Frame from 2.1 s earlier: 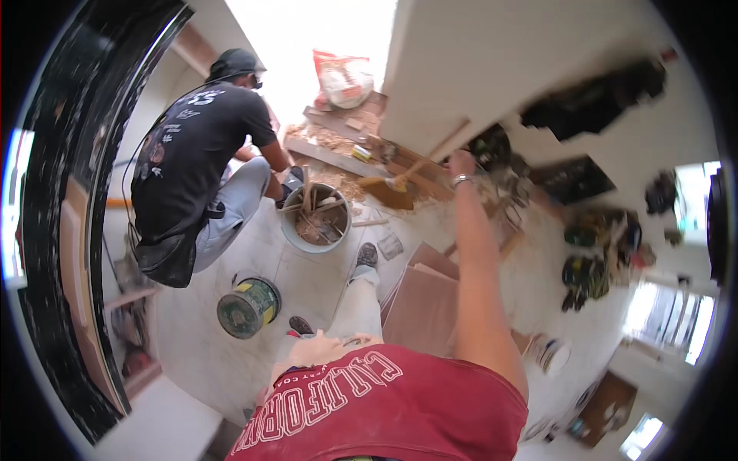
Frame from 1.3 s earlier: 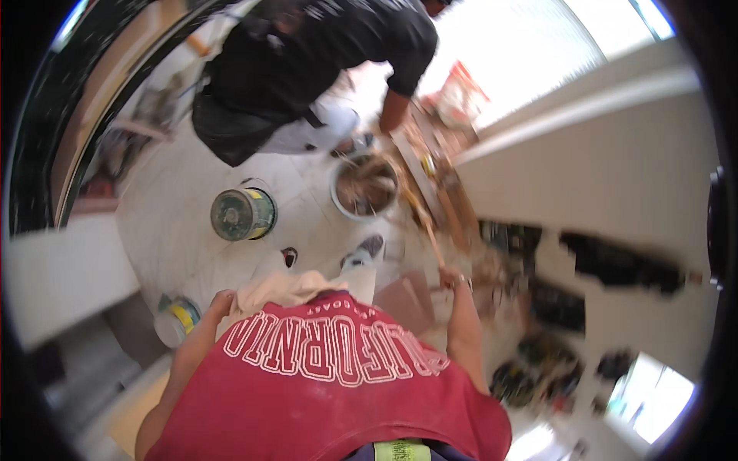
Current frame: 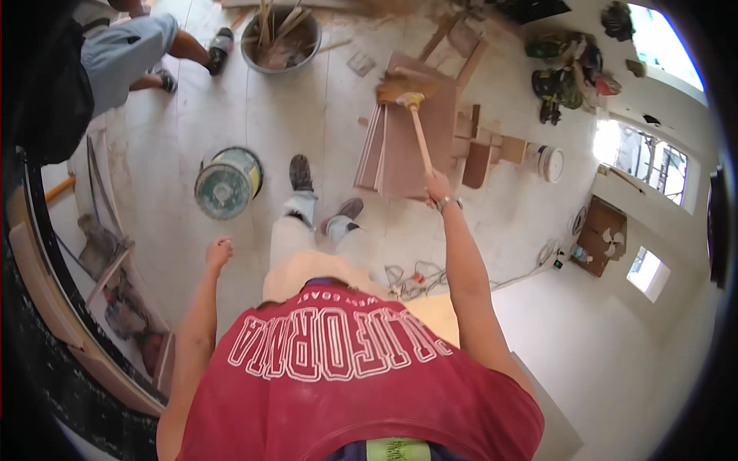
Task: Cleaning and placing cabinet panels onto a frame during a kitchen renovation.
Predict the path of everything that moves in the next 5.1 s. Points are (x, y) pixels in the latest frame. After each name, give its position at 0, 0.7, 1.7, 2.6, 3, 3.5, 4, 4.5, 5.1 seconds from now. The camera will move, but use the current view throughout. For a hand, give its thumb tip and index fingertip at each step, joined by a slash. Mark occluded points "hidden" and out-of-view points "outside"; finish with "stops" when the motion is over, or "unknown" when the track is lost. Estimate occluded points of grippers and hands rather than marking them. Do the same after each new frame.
straw broom with wooden handle: (415, 116) (427, 191) (471, 258) (501, 136) (488, 199) (504, 236) (461, 108) (434, 183) (436, 254)
left hand: (228, 235)/(231, 236) (257, 222)/(257, 218) (296, 271)/(294, 265) (409, 351)/(407, 352) (398, 344)/(394, 340) (411, 334)/(407, 330) (440, 347)/(438, 343) (486, 304)/(484, 301) (429, 346)/(425, 341)
right hand: (426, 175)/(424, 184) (428, 254)/(427, 257) (476, 305)/(476, 304) (503, 177)/(503, 172) (507, 240)/(506, 229) (530, 275)/(530, 265) (481, 127)/(481, 118) (468, 170)/(464, 163) (487, 237)/(480, 230)

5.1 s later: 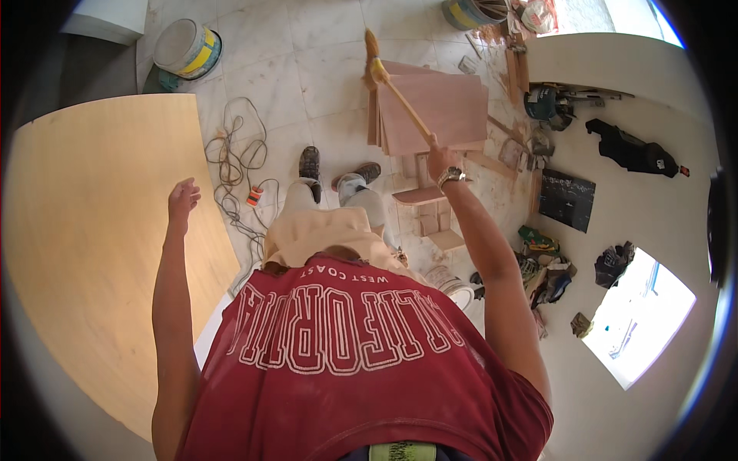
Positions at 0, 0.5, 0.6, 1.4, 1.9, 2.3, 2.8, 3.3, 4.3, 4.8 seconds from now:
straw broom with wooden handle: (391, 88) (466, 195) (509, 171) (510, 134) (513, 229) (449, 244) (450, 221) (543, 201) (479, 135) (445, 127)
plywood cabinet panel: (434, 111) (434, 111) (434, 111) (434, 111) (434, 111) (436, 113) (439, 109) (457, 117) (440, 138) (440, 142)
left hand: (191, 181)/(196, 179) (247, 237)/(249, 235) (240, 205)/(243, 202) (268, 260)/(268, 258) (354, 87)/(348, 93) (409, 85)/(406, 75) (416, 85)/(414, 80) (446, 113)/(447, 110) (389, 138)/(388, 135) (386, 142)/(387, 141)
right hand: (437, 148)/(436, 139) (488, 264)/(490, 259) (509, 232)/(511, 235) (516, 177)/(517, 183) (493, 296)/(491, 306) (423, 321)/(421, 327) (423, 289)/(424, 298) (482, 276)/(479, 282) (526, 181)/(526, 178) (516, 183)/(514, 178)

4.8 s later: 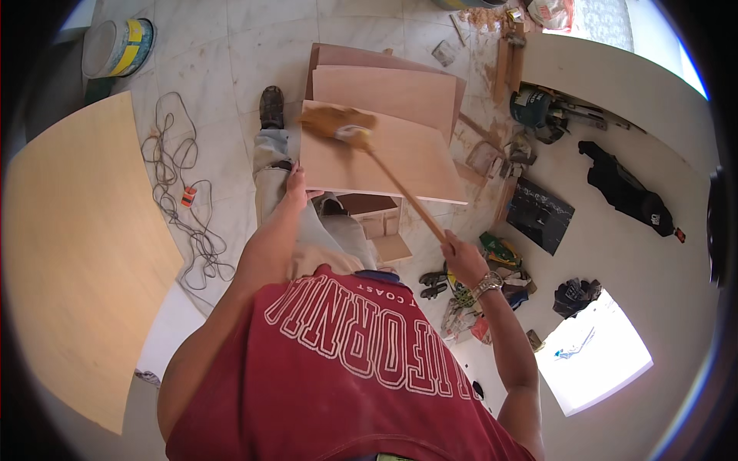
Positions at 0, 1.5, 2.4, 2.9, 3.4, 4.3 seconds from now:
straw broom with wooden handle: (372, 156) (491, 208) (496, 258) (453, 252) (504, 221) (416, 124)
plywood cabinet panel: (381, 156) (365, 158) (373, 150) (380, 156) (389, 173) (78, 143)
left hand: (306, 162)/(311, 157) (260, 150)/(266, 150) (280, 138)/(280, 134) (296, 138)/(297, 138) (292, 166)/(290, 157) (77, 198)/(83, 193)
right hand: (452, 244)/(454, 233) (489, 265)/(490, 265) (494, 336)/(492, 334) (484, 333)/(484, 329) (464, 277)/(457, 282) (329, 135)/(326, 141)

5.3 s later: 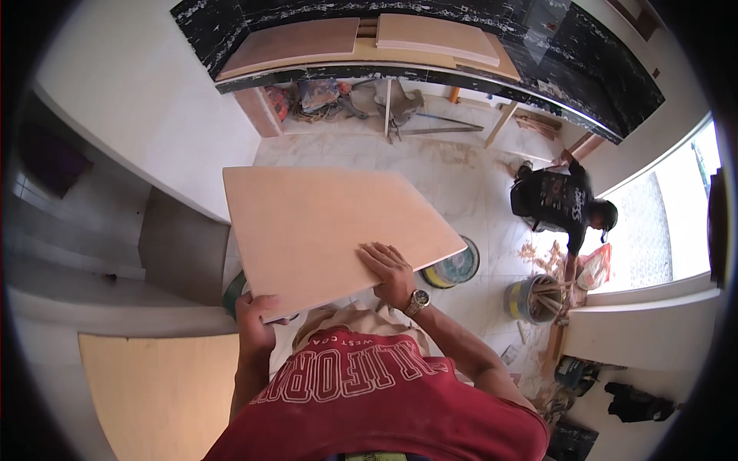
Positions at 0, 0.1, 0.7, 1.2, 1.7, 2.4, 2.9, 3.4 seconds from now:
plywood cabinet panel: (332, 233) (340, 168) outside outside outside (434, 11) (444, 15) (452, 16)
left hand: (271, 298)/(280, 287) (268, 260)/(278, 254) (327, 80)/(337, 83) (376, 58)/(379, 60) (380, 37)/(383, 38) (381, 48)/(372, 35) (380, 53)/(372, 42) (376, 55)/(370, 49)
right hand: (380, 275)/(365, 249) (383, 245)/(368, 218) (428, 87)/(418, 69) (452, 57)/(445, 45) (438, 41)/(434, 32) (502, 81)/(507, 78) (496, 79)/(502, 75) (499, 73)/(501, 72)

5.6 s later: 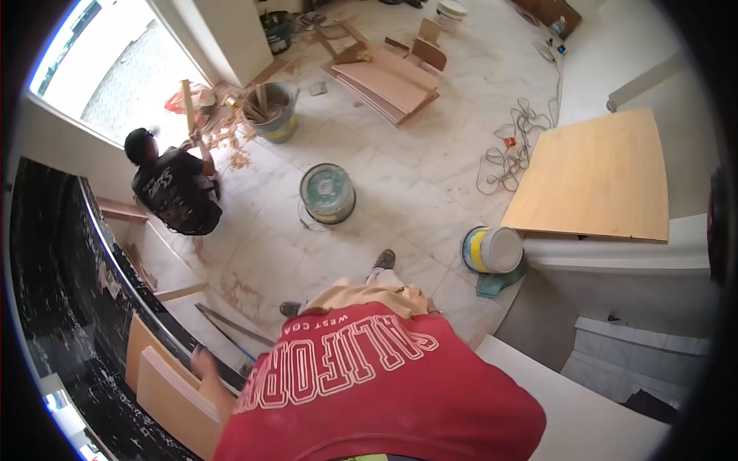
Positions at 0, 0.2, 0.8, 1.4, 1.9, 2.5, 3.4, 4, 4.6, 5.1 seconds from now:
straw broom with wooden handle: (371, 61) (371, 61) (371, 61) (371, 61) (371, 61) (371, 61) (420, 65) (390, 44) (414, 63) (410, 28)
left hand: (206, 341)/(203, 339) (302, 257)/(301, 247) (421, 126)/(418, 127) (379, 105)/(379, 108) (445, 107)/(446, 109) (469, 69)/(466, 70) (472, 75)/(471, 76) (468, 73)/(467, 74) (460, 81)/(460, 81) (423, 100)/(421, 107)
right hand: (418, 298)/(423, 298) (411, 275)/(412, 275) (466, 243)/(466, 242) (514, 143)/(514, 145) (481, 34)/(481, 37) (397, 69)/(398, 69) (431, 53)/(428, 52) (409, 24)/(405, 23) (430, 53)/(428, 51) (427, 9)/(425, 9)

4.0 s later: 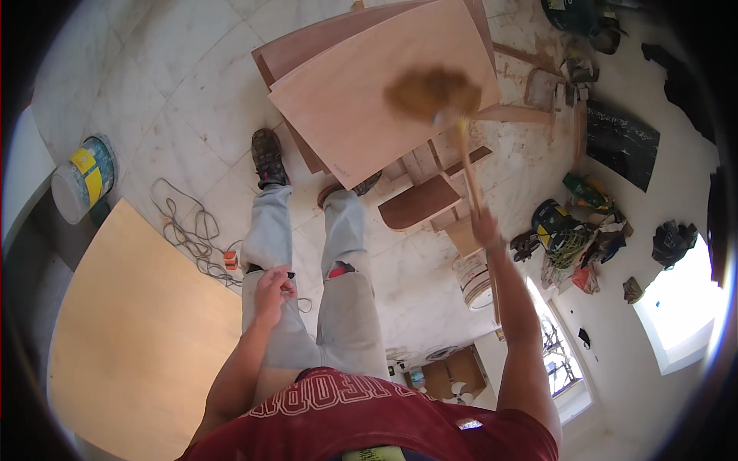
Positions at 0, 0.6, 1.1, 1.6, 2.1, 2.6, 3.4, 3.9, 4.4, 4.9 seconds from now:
straw broom with wooden handle: (464, 138) (357, 144) (477, 200) (315, 70) (548, 40) (546, 73) (483, 210) (363, 368) (333, 278) (416, 362)
plywood cabinet panel with small writing: (384, 88) (384, 88) (384, 88) (375, 86) (397, 101) (399, 94) (392, 120) (389, 107) (386, 149) (426, 137)
left hand: (297, 267)/(301, 263) (288, 238)/(293, 238) (301, 142)/(296, 135) (298, 107)/(289, 98) (307, 136)/(295, 121) (299, 135)/(288, 117) (294, 120)/(284, 106) (285, 102)/(285, 92) (245, 123)/(294, 125) (348, 104)/(343, 85)
right hand: (490, 212)/(498, 207) (389, 210)/(398, 208) (502, 276)/(505, 270) (413, 142)/(418, 126) (573, 74)/(579, 72) (561, 111)/(565, 122) (476, 261)/(479, 257) (381, 408)/(391, 391) (353, 340)/(365, 322) (373, 388)/(382, 384)

